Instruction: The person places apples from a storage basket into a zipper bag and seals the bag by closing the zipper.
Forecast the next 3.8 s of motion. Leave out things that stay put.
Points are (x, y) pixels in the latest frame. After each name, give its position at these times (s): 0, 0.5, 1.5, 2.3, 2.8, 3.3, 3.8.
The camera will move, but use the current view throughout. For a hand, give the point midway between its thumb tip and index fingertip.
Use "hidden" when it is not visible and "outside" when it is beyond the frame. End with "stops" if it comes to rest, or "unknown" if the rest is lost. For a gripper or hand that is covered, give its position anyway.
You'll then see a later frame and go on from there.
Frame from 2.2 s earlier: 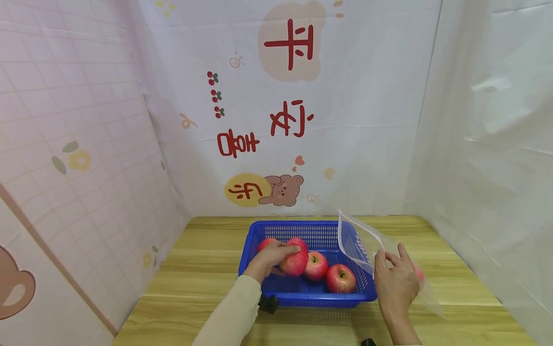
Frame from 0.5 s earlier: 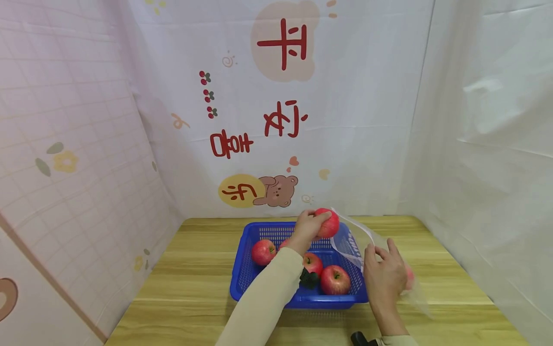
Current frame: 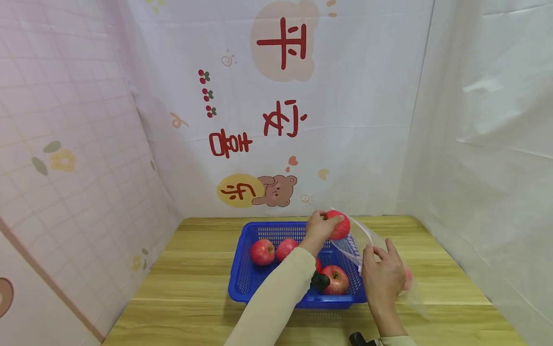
red apple: (337, 225) (344, 226) (394, 256) stops
left hand: (336, 215) (346, 218) (326, 214) (311, 211) (301, 213) (290, 215) (287, 221)
right hand: (373, 248) (371, 247) (373, 249) (373, 252) (375, 254) (376, 253) (377, 259)

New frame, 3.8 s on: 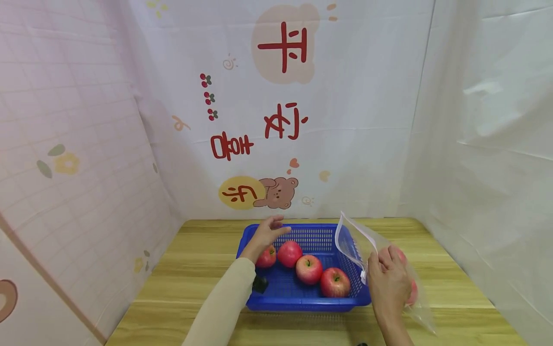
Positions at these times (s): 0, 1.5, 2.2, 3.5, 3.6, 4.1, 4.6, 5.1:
left hand: (287, 224) (289, 230) (299, 237) (292, 251) (292, 252) (291, 255) (292, 255) (295, 243)

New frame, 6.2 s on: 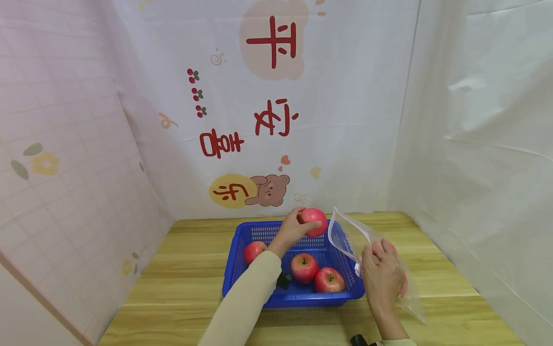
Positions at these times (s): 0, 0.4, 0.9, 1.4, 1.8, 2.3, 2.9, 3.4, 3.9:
red apple: (314, 222) (329, 225) (345, 233) (355, 240) (377, 253) stops
left hand: (313, 216) (331, 219) (350, 229) (358, 232) (350, 223) (338, 219) (327, 216) (312, 213) (291, 211)

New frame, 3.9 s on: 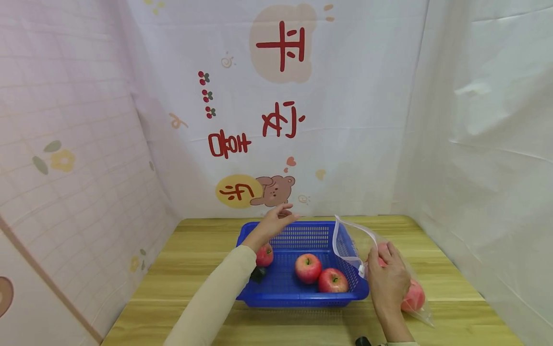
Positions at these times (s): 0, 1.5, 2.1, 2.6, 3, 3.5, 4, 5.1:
left hand: (296, 211) (254, 231) (258, 237) (266, 239) (269, 241) (271, 244) (270, 257) (269, 252)

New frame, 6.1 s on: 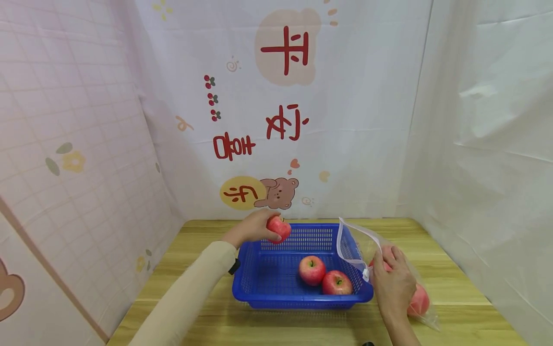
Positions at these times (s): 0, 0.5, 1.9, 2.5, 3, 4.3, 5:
red apple: (277, 230) (301, 223) (337, 233) (352, 238) (368, 248) stops
left hand: (282, 227) (303, 220) (338, 228) (354, 233) (349, 226) (327, 219) (314, 234)

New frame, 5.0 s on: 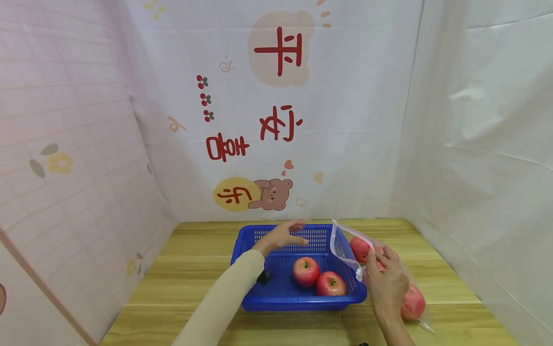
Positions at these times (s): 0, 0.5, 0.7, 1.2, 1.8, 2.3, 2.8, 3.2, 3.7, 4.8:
red apple: (306, 271) (306, 271) (306, 271) (306, 271) (309, 271) (309, 271) (305, 261) (303, 250) (310, 240) (339, 241)
left hand: (308, 235) (308, 252) (309, 257) (308, 265) (309, 270) (308, 271) (305, 260) (304, 247) (310, 234) (339, 232)

